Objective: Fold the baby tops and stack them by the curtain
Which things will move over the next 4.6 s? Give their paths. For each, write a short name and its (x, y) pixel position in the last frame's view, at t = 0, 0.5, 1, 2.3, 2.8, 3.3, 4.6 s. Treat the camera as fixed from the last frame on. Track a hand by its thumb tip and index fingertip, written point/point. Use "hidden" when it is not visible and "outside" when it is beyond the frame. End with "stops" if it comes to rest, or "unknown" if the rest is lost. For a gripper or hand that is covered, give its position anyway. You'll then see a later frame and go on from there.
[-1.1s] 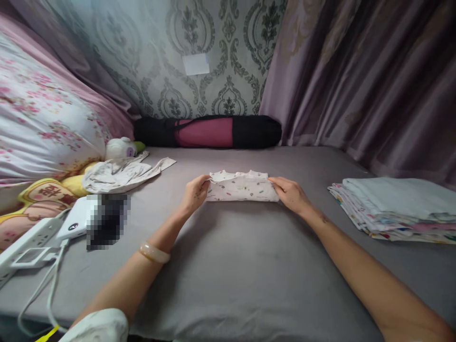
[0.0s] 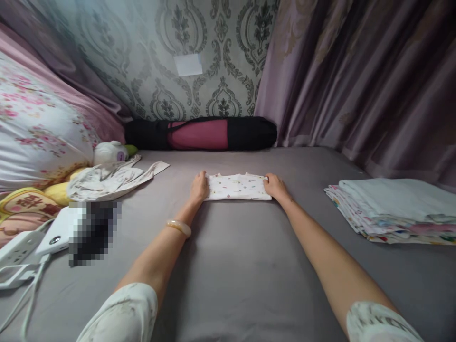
left hand: (205, 179)/(207, 174) (212, 175)/(209, 174) (233, 188)/(232, 186) (233, 188)/(230, 182) (233, 185)/(230, 180) (229, 185)/(226, 179) (235, 187)/(233, 178)
right hand: (265, 180)/(264, 177) (253, 173)/(251, 171) (233, 179)/(238, 174) (238, 179)/(230, 166) (256, 172)/(255, 169) (263, 179)/(264, 181) (237, 188)/(233, 178)

